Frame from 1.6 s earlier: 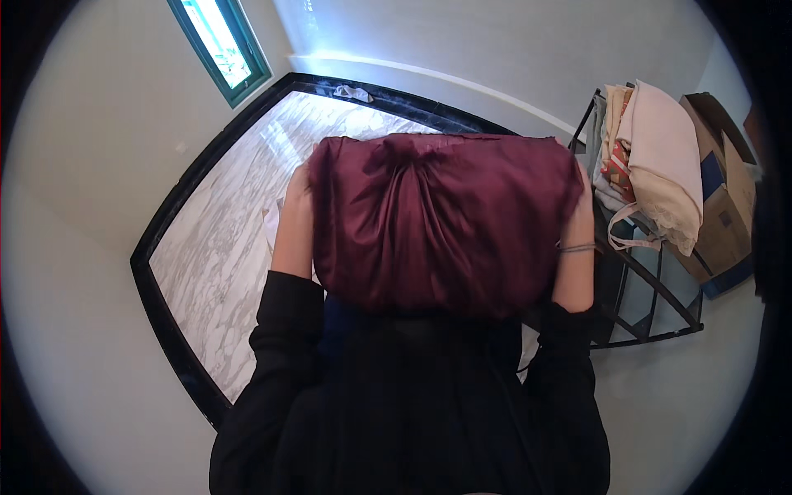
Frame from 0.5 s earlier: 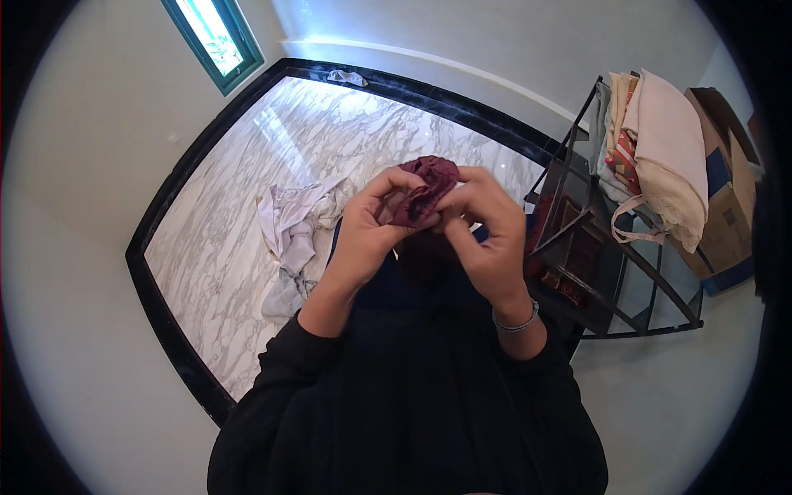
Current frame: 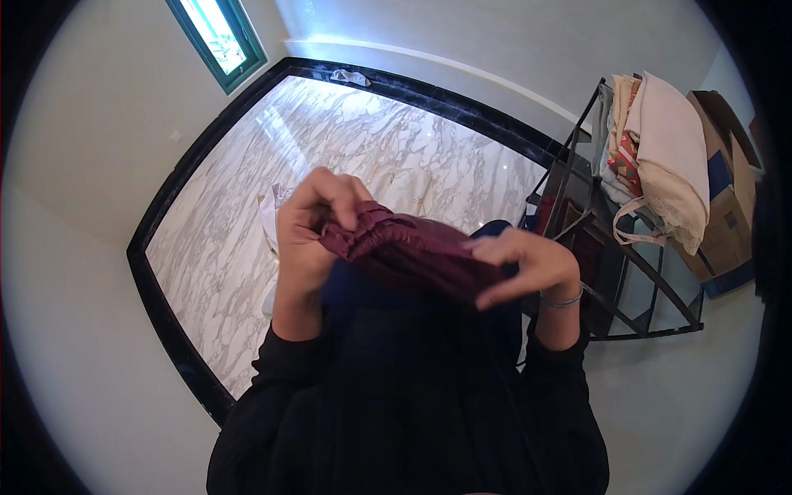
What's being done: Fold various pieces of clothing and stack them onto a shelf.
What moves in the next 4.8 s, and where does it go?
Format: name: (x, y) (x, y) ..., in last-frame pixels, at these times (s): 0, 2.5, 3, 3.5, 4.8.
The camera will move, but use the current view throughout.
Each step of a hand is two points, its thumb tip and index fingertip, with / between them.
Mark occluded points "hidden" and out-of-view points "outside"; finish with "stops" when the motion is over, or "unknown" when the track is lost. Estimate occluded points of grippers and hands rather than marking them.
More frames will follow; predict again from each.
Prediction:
maroon satin pants: (415, 251) (588, 134) (507, 238) (499, 206) (425, 263)
left hand: (376, 227)/(349, 222) (378, 210)/(376, 198) (253, 190)/(255, 182) (231, 188)/(236, 160) (330, 235)/(337, 223)

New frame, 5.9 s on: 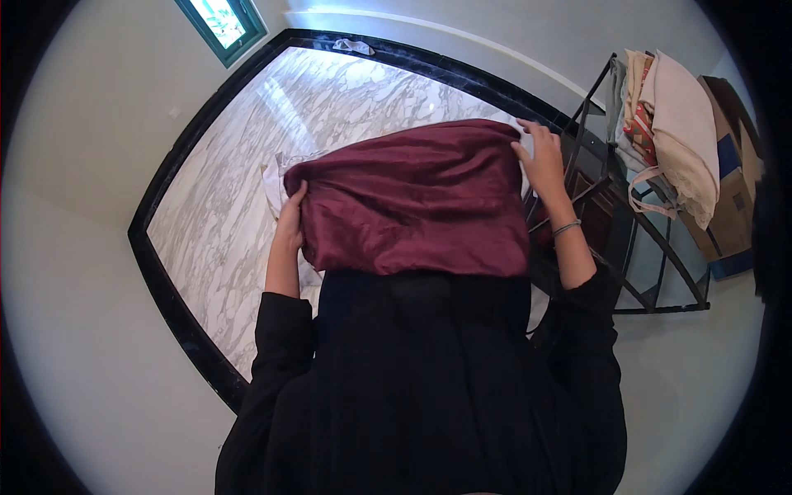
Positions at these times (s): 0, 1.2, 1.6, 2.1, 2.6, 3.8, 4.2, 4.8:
maroon satin pants: (415, 204) (418, 223) (410, 223) (416, 224) (423, 222) (428, 219) (424, 227) (424, 227)
left hand: (308, 180)/(321, 182) (318, 203)/(325, 209) (330, 215)/(334, 221) (324, 203)/(336, 208) (327, 208)/(334, 202) (367, 177)/(360, 153) (342, 202)/(341, 179) (345, 209)/(345, 199)
right hand: (508, 146)/(518, 126) (540, 228)/(540, 201) (477, 202)/(485, 179) (499, 192)/(524, 181) (535, 244)/(536, 226) (492, 136)/(493, 141) (506, 182)/(501, 161) (511, 179)/(508, 170)

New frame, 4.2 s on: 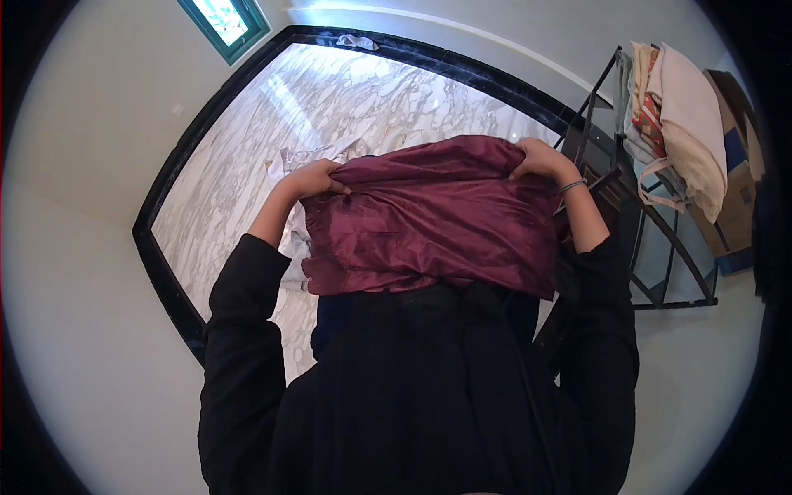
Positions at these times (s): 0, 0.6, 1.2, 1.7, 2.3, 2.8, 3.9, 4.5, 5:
maroon satin pants: (433, 220) (433, 221) (430, 220) (416, 212) (425, 188) (391, 165) (357, 212) (372, 237) (361, 235)
left hand: (350, 195)/(350, 171) (353, 201)/(353, 192) (364, 246)/(363, 207) (425, 273)/(460, 225) (356, 180)/(360, 159) (297, 172)/(306, 148) (296, 240)/(313, 234) (282, 247)/(285, 254) (319, 207)/(322, 203)
right hand: (517, 176)/(511, 155) (522, 173)/(519, 164) (508, 213)/(521, 182) (434, 167)/(439, 145) (443, 107)/(432, 106) (456, 76)/(432, 76) (391, 222)/(388, 206) (421, 196)/(436, 184) (372, 177)/(380, 170)

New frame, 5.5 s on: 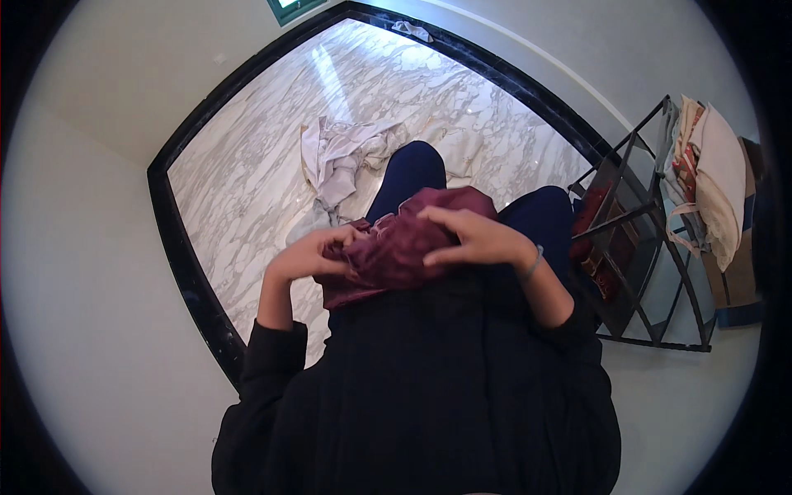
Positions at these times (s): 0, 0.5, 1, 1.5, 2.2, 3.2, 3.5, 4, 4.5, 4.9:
maroon satin pants: (402, 247) (395, 216) (407, 210) (394, 166) (404, 199) (415, 210) (403, 212) stops
left hand: (353, 264)/(356, 243) (348, 180)/(349, 172) (365, 168)/(373, 184) (355, 114)/(369, 119) (428, 259)/(442, 236) (355, 212)/(365, 191) (326, 196)/(361, 198) (345, 208)/(351, 221) (390, 190)/(385, 170) (373, 186)/(373, 196)
right hand: (428, 251)/(422, 227) (422, 162)/(413, 155) (440, 157)/(459, 133) (436, 151)/(435, 135) (442, 258)/(454, 188) (459, 216)/(449, 199) (451, 210)/(439, 202) (447, 191)/(447, 187) (403, 195)/(413, 163) (432, 182)/(444, 168)

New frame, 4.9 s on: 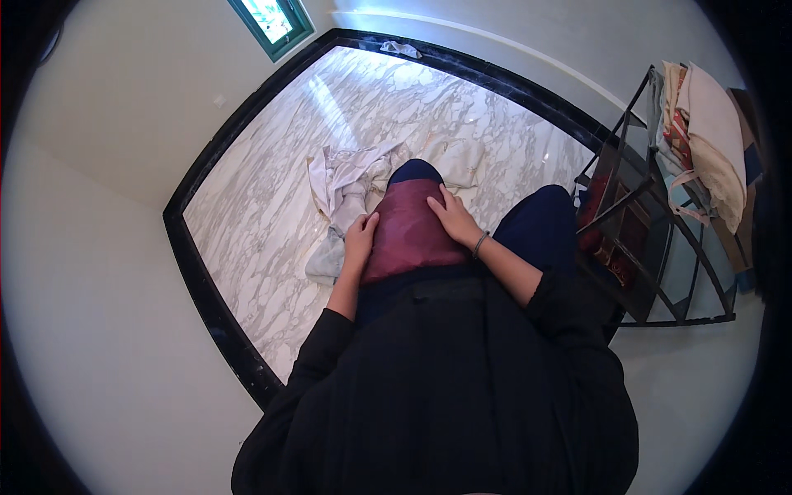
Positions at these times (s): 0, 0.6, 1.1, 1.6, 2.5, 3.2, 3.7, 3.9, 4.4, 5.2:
maroon satin pants: (413, 230) (402, 228) (465, 181) hidden (697, 102) (709, 121) (719, 119) (722, 119) (726, 130) (712, 100)
left hand: (375, 210)/(377, 220) (367, 202)/(378, 198) (406, 150)/(425, 148) (445, 181)/(460, 184) (703, 132)/(702, 93) (714, 166)/(717, 154) (715, 163)/(720, 130) (712, 162)/(720, 152) (701, 170)/(694, 132) (447, 150)/(456, 147)
right hand: (431, 198)/(442, 182) (410, 228)/(403, 182) (503, 174)/(475, 147) unknown

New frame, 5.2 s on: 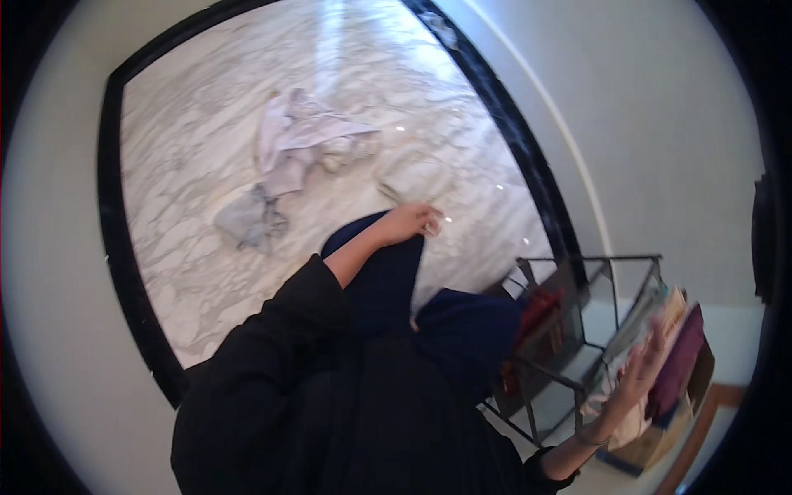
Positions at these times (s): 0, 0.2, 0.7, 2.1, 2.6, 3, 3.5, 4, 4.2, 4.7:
light grey garment with blue mottling: (250, 219) (250, 219) (250, 219) (282, 197) (351, 168) (451, 266) (494, 293) (404, 302) (402, 311) (417, 323)
left hand: (435, 214)/(444, 213) (335, 178)/(340, 173) (292, 290)/(292, 291) (280, 200)/(289, 198) (340, 189)/(349, 203) (446, 310)/(430, 325) (441, 220)/(454, 241) (391, 209)/(413, 221) (364, 206)/(387, 213) (415, 264)/(418, 262)
right hand: (640, 344)/(659, 319) (515, 299)/(528, 274) (483, 311)/(504, 294) (471, 302)/(486, 287) (469, 302)/(480, 291) (480, 255)/(457, 240) (508, 285)/(502, 260) (423, 377)/(426, 329) (442, 367)/(438, 349) (469, 343)/(479, 331)

